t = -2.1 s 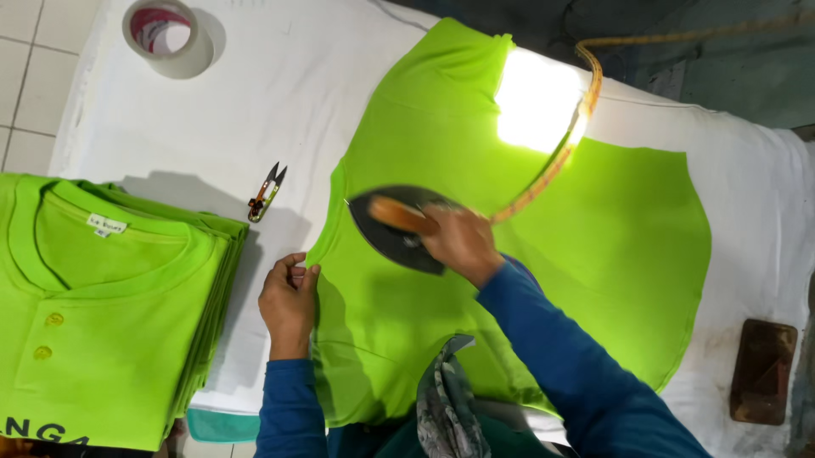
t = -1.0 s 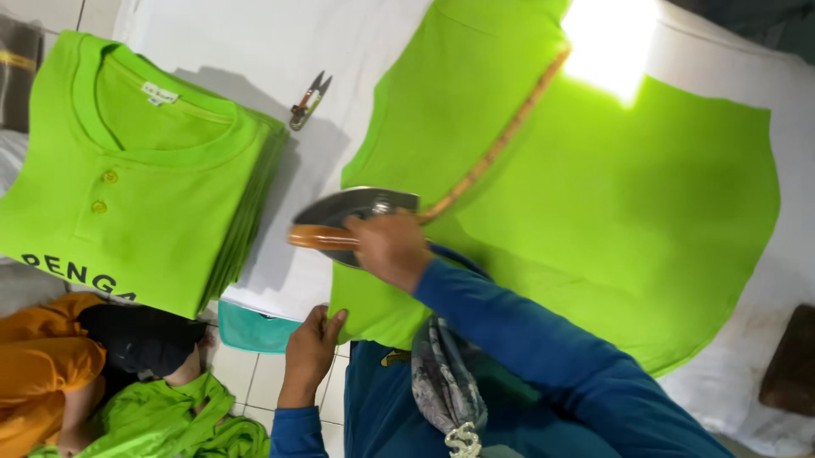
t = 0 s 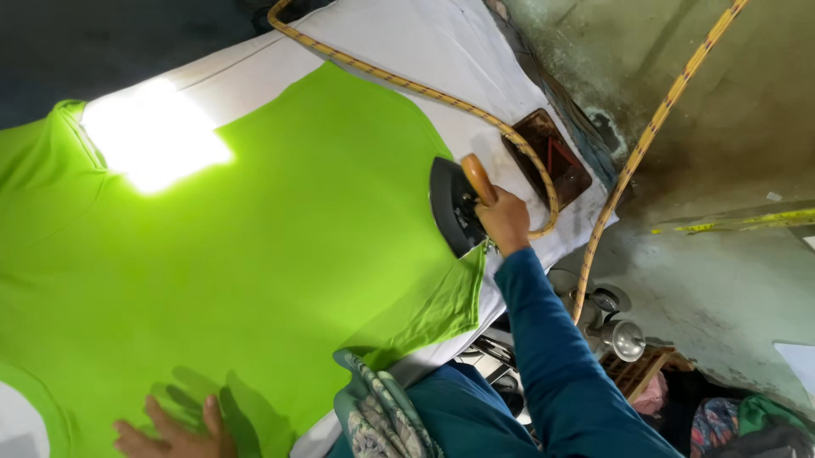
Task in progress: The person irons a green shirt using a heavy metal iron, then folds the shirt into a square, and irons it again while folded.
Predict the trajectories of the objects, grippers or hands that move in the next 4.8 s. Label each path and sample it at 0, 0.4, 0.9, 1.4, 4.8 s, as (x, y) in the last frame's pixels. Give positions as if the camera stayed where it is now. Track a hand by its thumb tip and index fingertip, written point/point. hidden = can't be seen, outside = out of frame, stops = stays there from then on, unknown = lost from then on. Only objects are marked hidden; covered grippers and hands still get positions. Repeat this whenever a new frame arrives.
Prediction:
metal iron with wooden handle: (461, 204) (422, 116) (351, 191) (368, 303) (535, 152)
left hand: (217, 395)/(148, 395) (229, 373)/(174, 370) (228, 370)/(173, 366) (256, 379)/(238, 372) unknown
right hand: (482, 213)/(482, 204) (441, 117)/(440, 110) (375, 197)/(362, 184) (382, 321)/(393, 314) (582, 143)/(579, 137)

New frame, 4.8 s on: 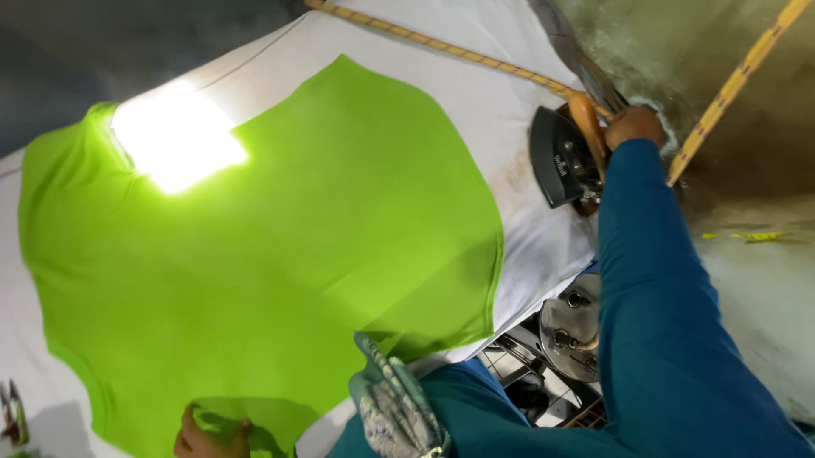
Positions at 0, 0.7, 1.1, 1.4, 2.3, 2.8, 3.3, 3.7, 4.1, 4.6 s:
lime green long-sleeved shirt: (261, 261) (313, 244) (287, 266) (264, 251) (239, 264) (236, 279) (233, 275) (224, 267) (227, 255) (236, 254)
right hand: (621, 145)/(617, 137) (482, 316)/(508, 322) (476, 319)/(485, 304) (459, 225)/(460, 217) (215, 398)/(194, 335) (141, 244)/(150, 248) (154, 235)/(157, 233) (220, 228)/(217, 216) (429, 200)/(425, 179) (423, 191)/(424, 182)

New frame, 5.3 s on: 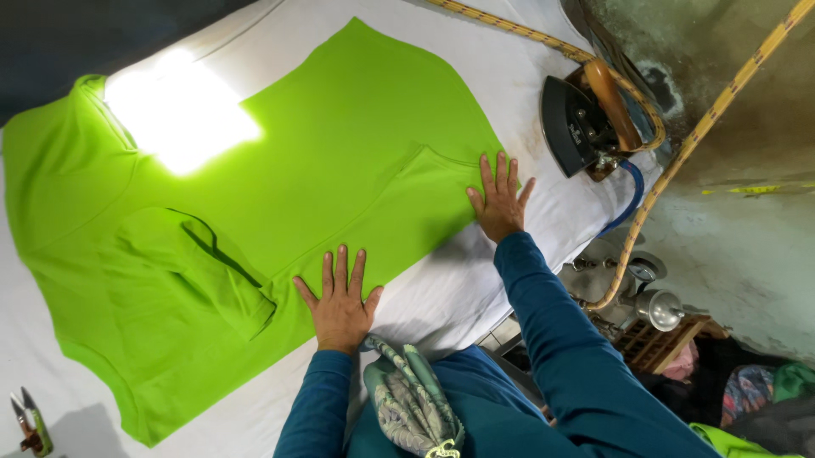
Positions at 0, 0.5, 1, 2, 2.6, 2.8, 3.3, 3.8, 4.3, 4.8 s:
lime green long-sleeved shirt: (255, 216) (255, 216) (228, 235) (162, 282) (210, 265) (256, 233) (247, 234) (267, 225) (261, 206) (247, 214)
left hand: (383, 296)/(365, 260) (326, 330)/(321, 306) (206, 334)/(201, 323) (142, 417)/(108, 414) (157, 384)/(111, 383) (163, 386)/(121, 379) (156, 403)/(147, 395) (168, 412)/(163, 403) (281, 310)/(228, 294) (279, 273)/(241, 247)
right hand: (470, 195)/(485, 165) (399, 205)/(401, 169) (232, 302)/(215, 299) (191, 375)/(140, 343) (175, 143)/(133, 137) unknown

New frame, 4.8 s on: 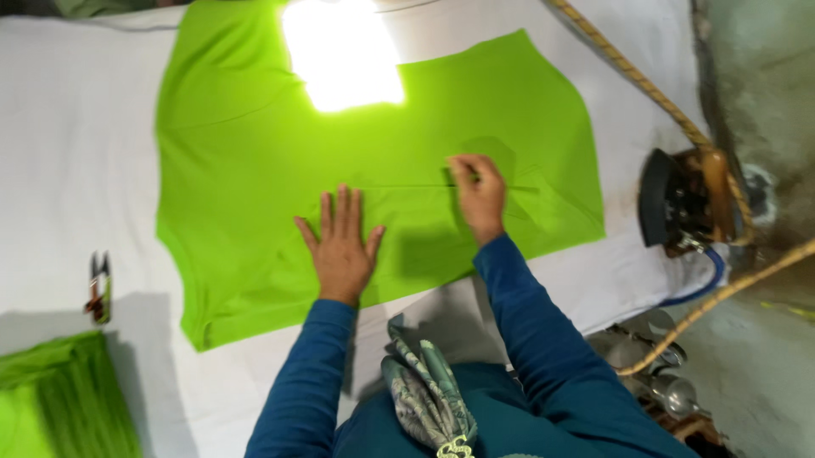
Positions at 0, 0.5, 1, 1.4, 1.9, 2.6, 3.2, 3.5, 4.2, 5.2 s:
lime green long-sleeved shirt: (369, 172) (362, 178) (368, 188) (373, 191) (389, 188) (389, 188) (389, 188) (385, 185) (386, 206) (404, 226)
left hand: (382, 236)/(358, 200) (392, 237)/(361, 197) (392, 237)/(362, 197) (393, 237)/(362, 197) (389, 240)/(357, 202) (275, 308)/(238, 277) (174, 200)/(170, 183) (177, 209)/(174, 181) (173, 211)/(180, 207) (256, 212)/(230, 183)
right hand: (456, 171)/(459, 168) (530, 203)/(534, 211) (523, 221)/(521, 212) (537, 214)/(537, 197) (493, 222)/(513, 187) (502, 211)/(523, 178) (493, 76)/(474, 57) (492, 84)/(467, 62) (430, 110)/(414, 93) (325, 334)/(313, 318)

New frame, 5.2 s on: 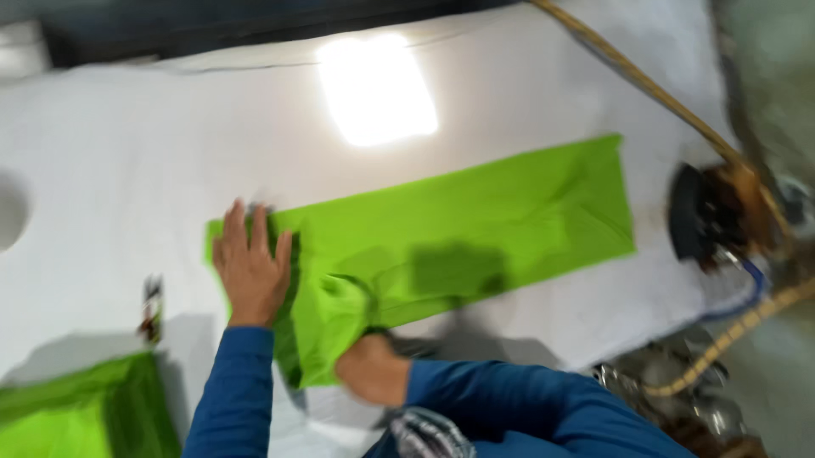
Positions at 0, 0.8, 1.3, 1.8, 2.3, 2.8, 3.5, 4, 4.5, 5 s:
lime green long-sleeved shirt: (420, 242) (403, 244) (411, 237) (415, 226) (424, 226) (424, 226) (431, 244) (410, 262) (411, 248) (406, 254)
left hand: (278, 238)/(253, 212) (372, 286)/(375, 267) (371, 271)/(364, 262) (432, 269)/(430, 259) (457, 238)/(459, 218) (482, 250)/(473, 201) (216, 269)/(215, 246) (167, 250)/(173, 239) (210, 233)/(211, 235) (206, 244)/(205, 236)
right hand: (348, 352)/(336, 337) (591, 215)/(580, 208) (609, 231)/(593, 222) (586, 244)/(581, 230) (555, 228)/(553, 207) (566, 171)/(587, 143) (480, 234)/(481, 200) (274, 325)/(264, 295) (273, 345)/(283, 336) (308, 312)/(291, 296)

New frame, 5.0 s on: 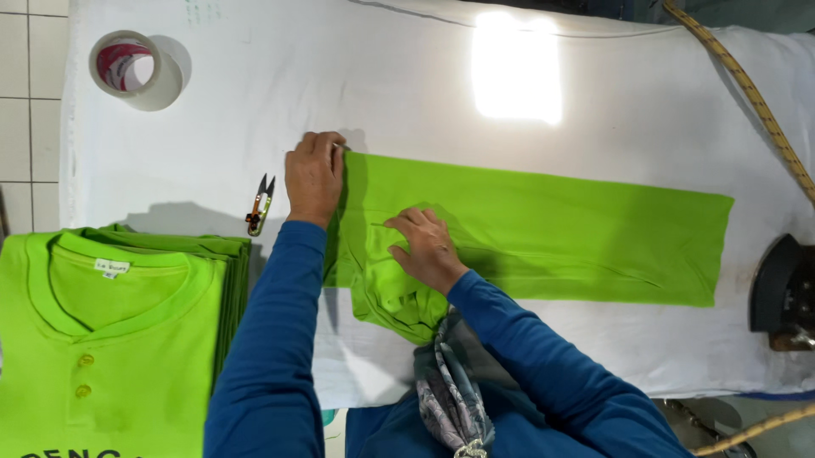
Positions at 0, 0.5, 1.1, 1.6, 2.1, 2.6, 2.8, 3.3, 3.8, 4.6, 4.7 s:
lime green long-sleeved shirt: (522, 229) (529, 237) (529, 238) (543, 238) (534, 236) (533, 234) (535, 235) (535, 235) (535, 235) (531, 235) (539, 235)
left hand: (338, 159)/(341, 152) (337, 207)/(357, 200) (335, 206)/(345, 193) (340, 203)/(347, 193) (367, 185)/(356, 188) (539, 272)/(522, 222) (534, 273)/(519, 223) (422, 208)/(381, 178) (455, 278)/(453, 271) (481, 241)/(475, 221) (514, 261)/(505, 224)
right hand: (399, 253)/(390, 233) (670, 282)/(672, 267) (658, 274)/(655, 271) (710, 281)/(714, 308) (693, 247)/(692, 259) (681, 230)/(667, 230) (692, 228)/(700, 216) (620, 232)/(649, 206) (493, 327)/(486, 308) (457, 318)/(453, 294) (473, 326)/(465, 303)

